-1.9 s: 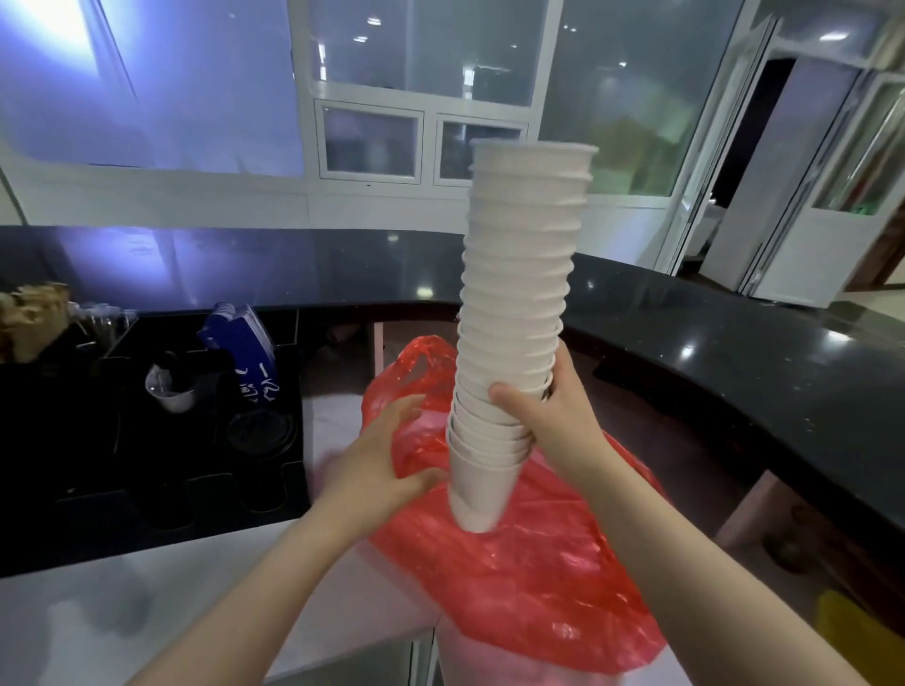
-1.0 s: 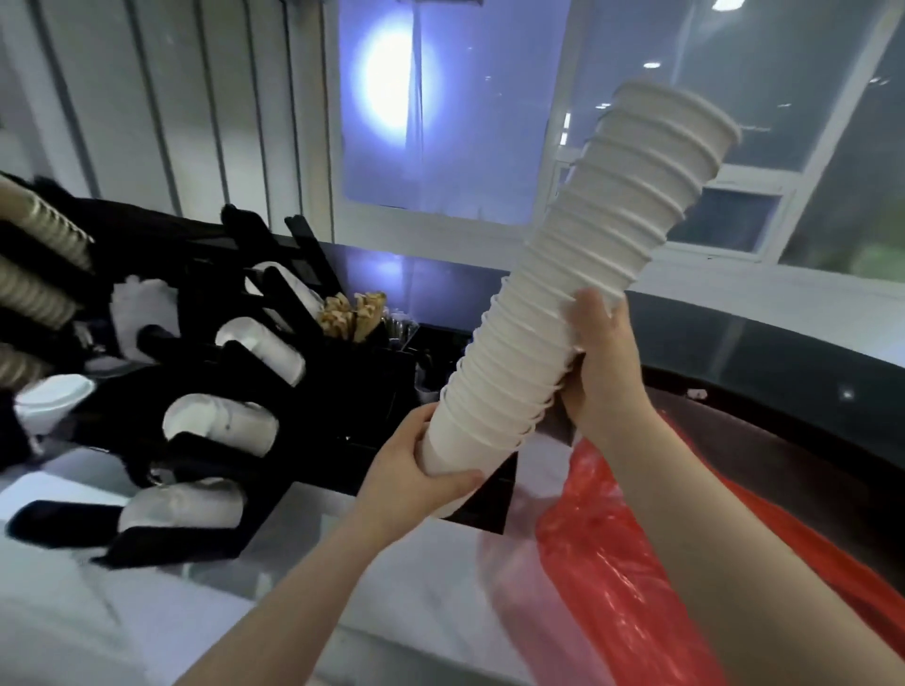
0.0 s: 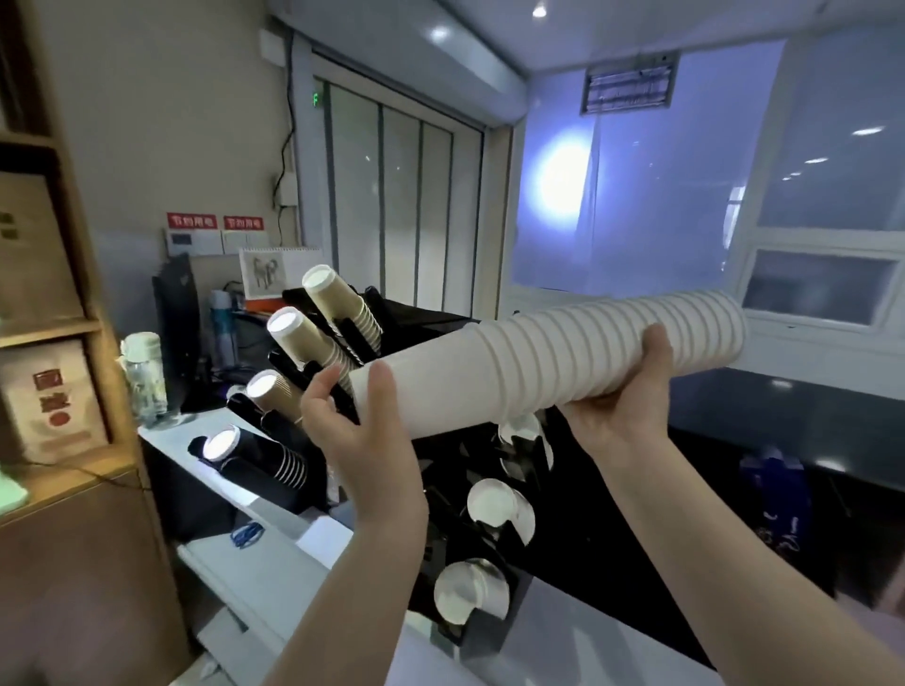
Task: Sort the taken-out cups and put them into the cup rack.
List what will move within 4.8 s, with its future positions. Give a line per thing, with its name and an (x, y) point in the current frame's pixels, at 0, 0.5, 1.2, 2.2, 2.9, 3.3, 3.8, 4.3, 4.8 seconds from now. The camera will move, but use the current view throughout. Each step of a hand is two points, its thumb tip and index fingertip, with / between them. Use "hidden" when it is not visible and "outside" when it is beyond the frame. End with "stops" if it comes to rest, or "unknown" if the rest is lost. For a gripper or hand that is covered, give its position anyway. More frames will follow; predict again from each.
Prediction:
tall stack of white paper cups: (552, 359) (452, 284) (500, 249) (538, 302) (518, 337) stops
left hand: (377, 366)/(342, 354) (349, 272)/(306, 232) (445, 226)/(416, 187) (517, 303)/(498, 263) (582, 564)/(608, 527) outside unknown
right hand: (643, 318)/(591, 337) (534, 296)/(482, 297) (548, 324)/(479, 307) (549, 354)/(557, 346) (627, 619)/(622, 595) unknown

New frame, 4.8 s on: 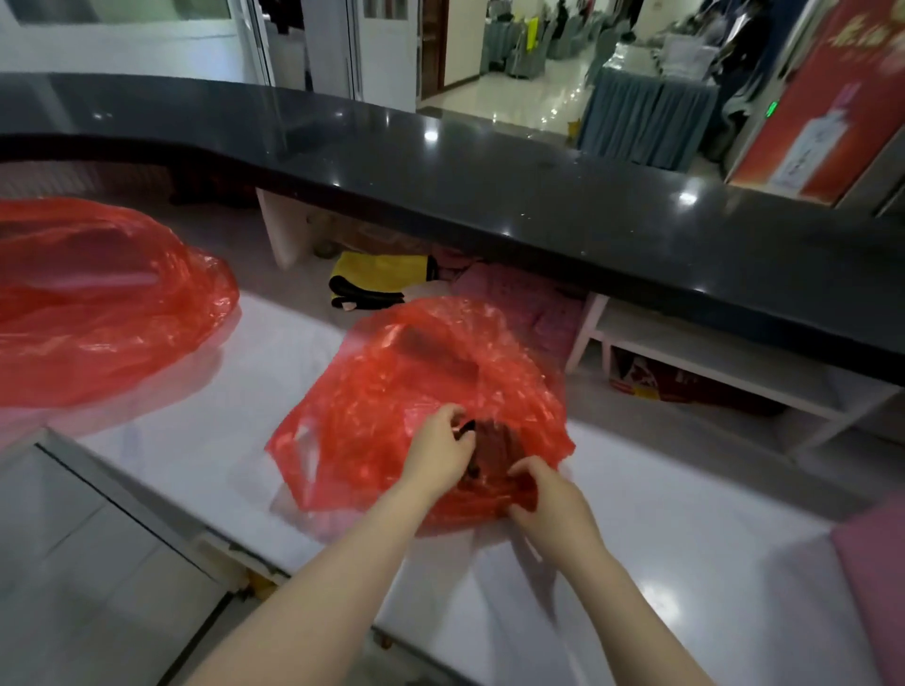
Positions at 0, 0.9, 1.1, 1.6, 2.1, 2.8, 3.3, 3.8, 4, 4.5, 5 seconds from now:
red plastic bag: (424, 410) (440, 417) (419, 366) (419, 366) (419, 366) hidden hidden hidden hidden hidden hidden
stack of black cup lids: (484, 450) (400, 410) (369, 416) (162, 432) outside outside outside outside outside outside outside
left hand: (470, 432)/(467, 414) (389, 415)/(373, 391) (359, 419)/(343, 392) (161, 434)/(131, 397) outside outside outside outside outside outside outside
right hand: (509, 512)/(506, 471) (504, 464)/(515, 439) (439, 454)/(456, 405) (200, 427)/(187, 394) outside outside outside outside outside outside outside

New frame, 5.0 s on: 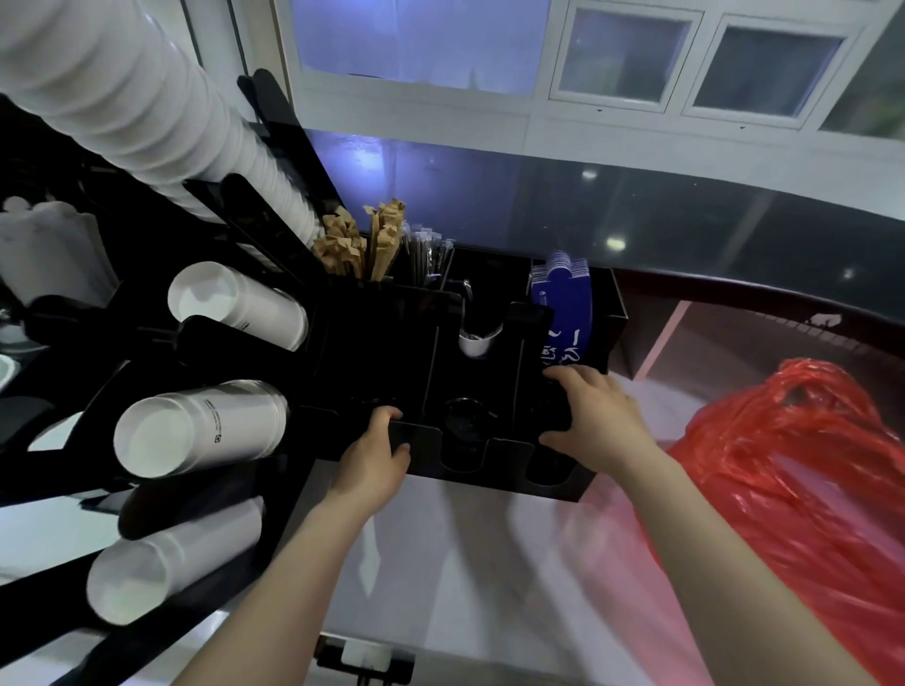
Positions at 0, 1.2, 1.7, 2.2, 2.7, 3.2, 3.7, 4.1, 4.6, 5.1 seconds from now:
stack of black cup lids: (561, 403) (442, 364) (376, 379) (380, 400) (387, 402) (371, 402) stops
stack of black cup lids: hidden hidden hidden hidden (550, 415) (553, 424) (555, 433) (556, 428) (577, 390) (482, 495)
left hand: (404, 439)/(398, 410) (368, 455)/(359, 394) (391, 535)/(343, 488) (386, 544)/(342, 510) (386, 545)/(341, 507) (430, 550)/(380, 478) (427, 547)/(383, 479) (427, 547)/(382, 480) (427, 545)/(381, 480) (454, 495)/(455, 482)
right hand: (539, 436)/(545, 365) (430, 404)/(438, 316) (359, 419)/(352, 348) (361, 448)/(358, 377) (375, 445)/(365, 395) (491, 423)/(481, 400) (536, 453)/(541, 383) (547, 452)/(541, 386) (562, 432)/(580, 359) (485, 547)/(471, 454)

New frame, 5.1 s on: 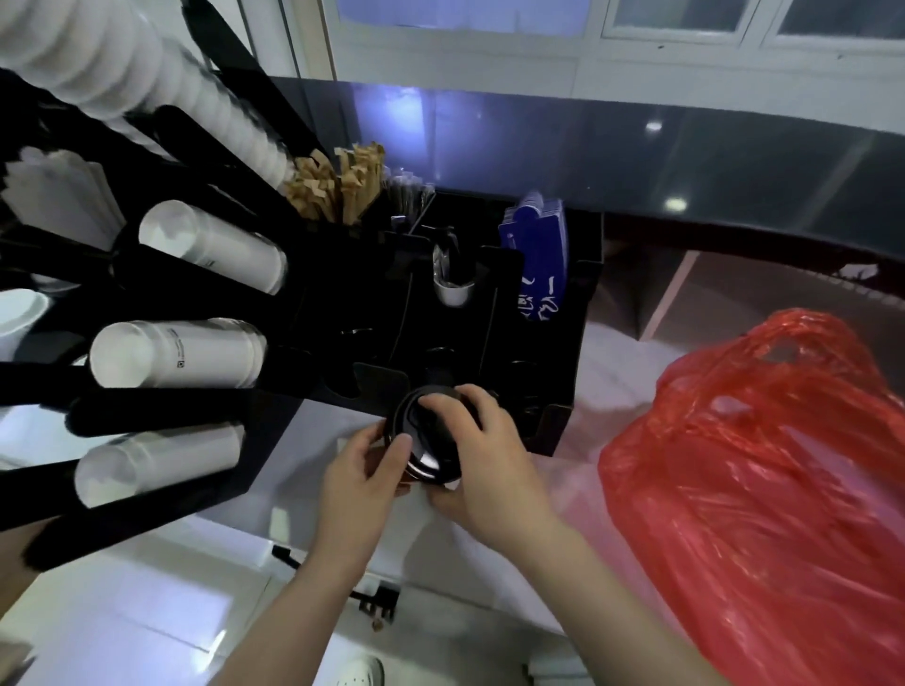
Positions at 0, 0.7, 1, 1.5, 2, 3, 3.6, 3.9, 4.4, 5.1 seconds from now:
stack of black cup lids: (430, 434) outside outside outside outside (104, 339) (122, 353) (118, 366) stops
left hand: (402, 432)/(406, 421) outside outside outside outside (62, 402)/(82, 340) (60, 434)/(96, 363) (64, 407)/(79, 342) (67, 411)/(87, 345) (9, 464)/(54, 428)
right hand: (431, 484)/(422, 395) outside outside outside outside (116, 375)/(136, 306) (138, 390)/(147, 316) (146, 396)/(169, 329) (138, 411)/(153, 346) (4, 327)/(15, 285)

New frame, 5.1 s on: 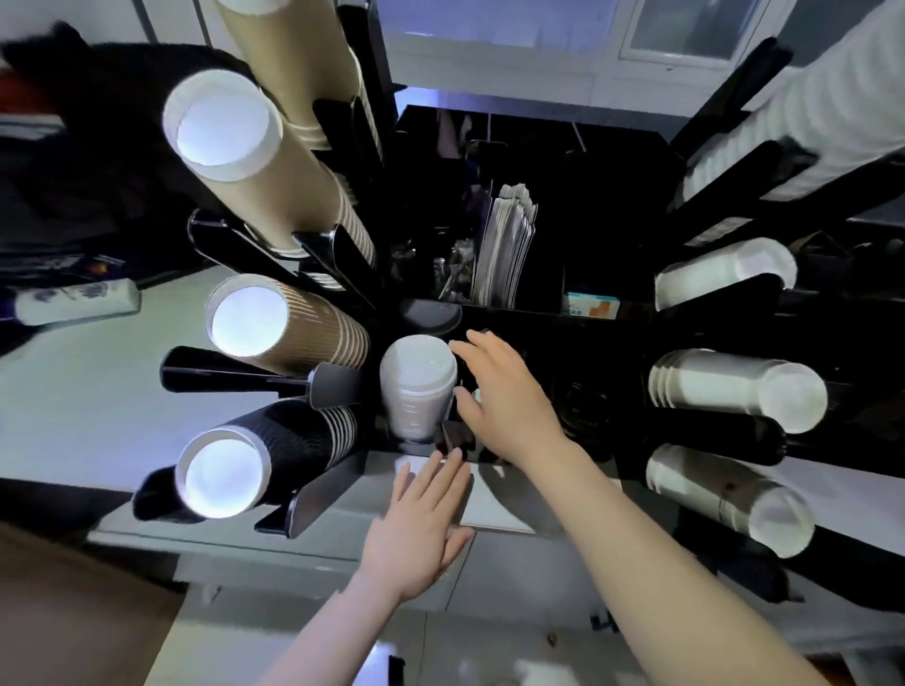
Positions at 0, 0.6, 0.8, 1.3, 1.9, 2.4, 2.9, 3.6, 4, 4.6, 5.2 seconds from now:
stack of white cup lids: (419, 373) (408, 375) (409, 373) (416, 354) (506, 373) (500, 378) (493, 345) (410, 373) (427, 340) (500, 380) (502, 393)
left hand: (468, 533)/(455, 486) (441, 529)/(424, 462) (443, 539)/(428, 467) (463, 562)/(444, 495) (455, 569)/(439, 500) (454, 569)/(439, 499) (460, 533)/(446, 461) (453, 538)/(442, 465) stops
right hand: (462, 381)/(454, 333) (409, 418)/(401, 344) (413, 415)/(401, 349) (412, 396)/(407, 318) (495, 410)/(513, 339) (492, 411)/(495, 342) (481, 381)/(501, 308) (400, 400)/(403, 347) (422, 360)/(430, 315) (486, 405)/(494, 361) (499, 427)/(488, 395)

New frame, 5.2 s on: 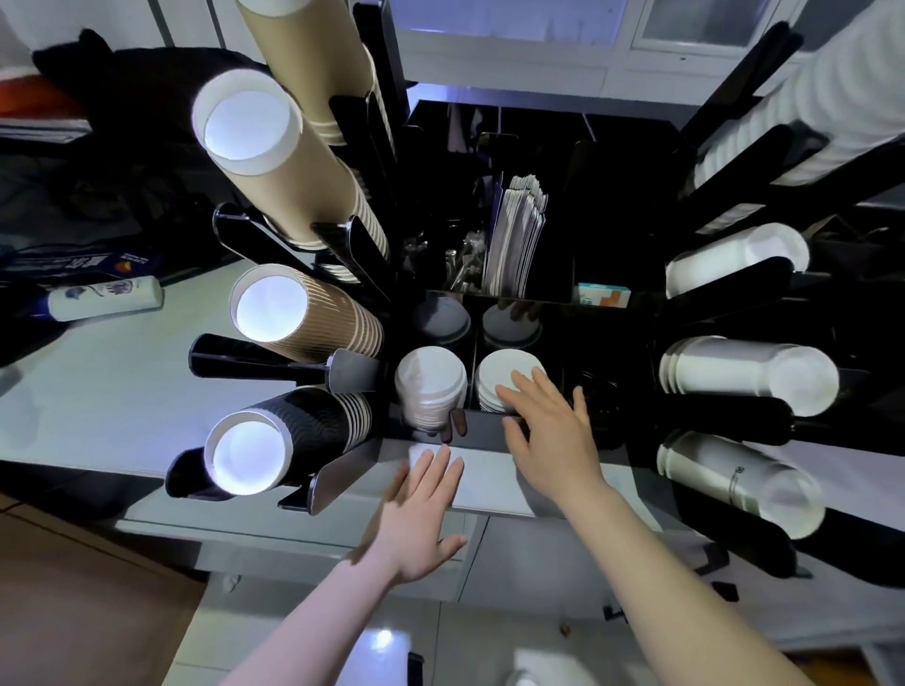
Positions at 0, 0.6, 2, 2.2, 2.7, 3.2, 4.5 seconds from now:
tall stack of white paper cups: (813, 113) (813, 113) outside outside outside outside outside
short stack of white paper cups: hidden hidden outside outside outside outside (873, 231)
left hand: (466, 527)/(456, 450) (527, 482)/(534, 400) outside outside outside outside (766, 177)/(808, 112)
right hand: (509, 413)/(497, 383) (553, 443)/(541, 405) outside outside outside outside outside

